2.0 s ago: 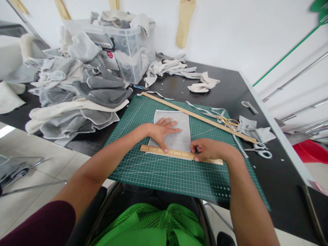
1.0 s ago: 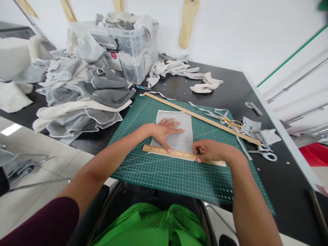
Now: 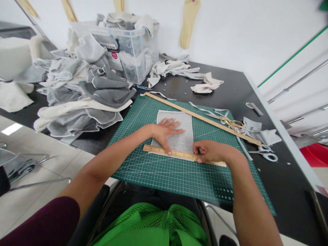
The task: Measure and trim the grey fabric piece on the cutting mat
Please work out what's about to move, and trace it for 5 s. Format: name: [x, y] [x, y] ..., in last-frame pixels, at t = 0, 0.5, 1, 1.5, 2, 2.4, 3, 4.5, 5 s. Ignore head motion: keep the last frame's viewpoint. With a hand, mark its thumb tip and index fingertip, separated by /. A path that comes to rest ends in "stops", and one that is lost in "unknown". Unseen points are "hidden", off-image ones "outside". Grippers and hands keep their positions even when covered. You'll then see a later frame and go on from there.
left hand: [168, 155]/[184, 131] [167, 154]/[184, 131] [168, 155]/[184, 131] [171, 155]/[184, 131] [171, 156]/[184, 131] [170, 155]/[184, 131] [169, 155]/[184, 131] [179, 135]/[180, 120] [183, 128]/[184, 117]

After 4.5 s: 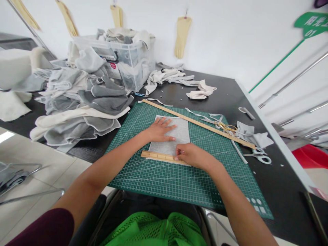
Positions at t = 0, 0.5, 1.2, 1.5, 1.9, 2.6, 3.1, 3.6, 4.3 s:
thin marking pen: hidden hidden hidden hidden hidden [188, 152] [189, 153] [191, 167] [188, 165]
left hand: [176, 140]/[177, 125] [180, 134]/[180, 122] [168, 161]/[169, 165] [171, 164]/[171, 167] [167, 159]/[173, 163] [167, 158]/[170, 165] [176, 169]/[173, 168] [172, 162]/[169, 167] [175, 164]/[169, 166]
right hand: [177, 159]/[179, 158] [177, 159]/[178, 157] [178, 159]/[178, 156] [178, 159]/[179, 154] [177, 161]/[178, 153] [187, 154]/[182, 150] [189, 154]/[186, 153] [192, 166]/[190, 168] [188, 165]/[186, 168]

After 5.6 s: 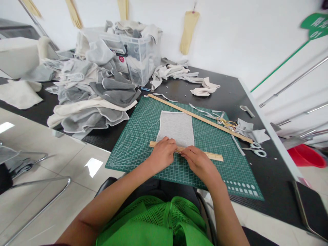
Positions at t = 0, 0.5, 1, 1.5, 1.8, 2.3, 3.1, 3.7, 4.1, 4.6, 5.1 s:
right hand: [185, 155]/[180, 156] [182, 156]/[176, 154] [183, 157]/[174, 153] [187, 156]/[181, 157] [184, 155]/[178, 155] [184, 154]/[180, 154] [180, 153]/[176, 154] [179, 154]/[176, 155] [180, 154]/[175, 153] [188, 155]/[184, 156] [183, 154]/[180, 156]

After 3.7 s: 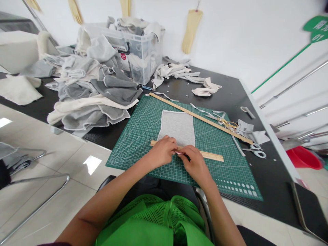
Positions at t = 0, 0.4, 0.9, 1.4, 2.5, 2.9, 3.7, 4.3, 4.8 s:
thin marking pen: [180, 153] [178, 152] [184, 154] [181, 153] [182, 153] [182, 153] [192, 155] [197, 156] [195, 156]
left hand: [173, 151]/[175, 155] [173, 151]/[176, 155] [173, 151]/[175, 155] [173, 152]/[175, 155] [174, 150]/[175, 155] [176, 148]/[175, 154] [180, 150]/[176, 154] stops
right hand: [181, 154]/[177, 154] [182, 154]/[176, 153] [189, 154]/[185, 156] [184, 154]/[181, 156] [189, 156]/[182, 155] [186, 154]/[183, 154] [197, 157]/[192, 156] [203, 157]/[197, 155] [200, 158]/[196, 158]

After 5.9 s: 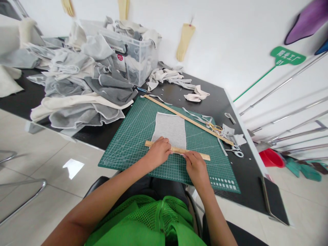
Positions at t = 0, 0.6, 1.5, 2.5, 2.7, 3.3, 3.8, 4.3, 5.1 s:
thin marking pen: [183, 154] [180, 154] [181, 154] [173, 152] [173, 153] [177, 154] [173, 152] [170, 151] hidden
left hand: [172, 151]/[169, 154] [172, 149]/[170, 153] [173, 149]/[171, 153] [166, 147]/[170, 151] [170, 148]/[169, 152] [173, 151]/[169, 154] [171, 152]/[168, 154] [171, 138]/[170, 147] [168, 136]/[168, 149]
right hand: [186, 155]/[182, 155] [183, 155]/[178, 155] [185, 155]/[181, 155] [179, 156]/[173, 154] [179, 158]/[172, 155] [184, 159]/[176, 153] [180, 156]/[173, 153] [175, 153]/[170, 152] [168, 152]/[162, 150]

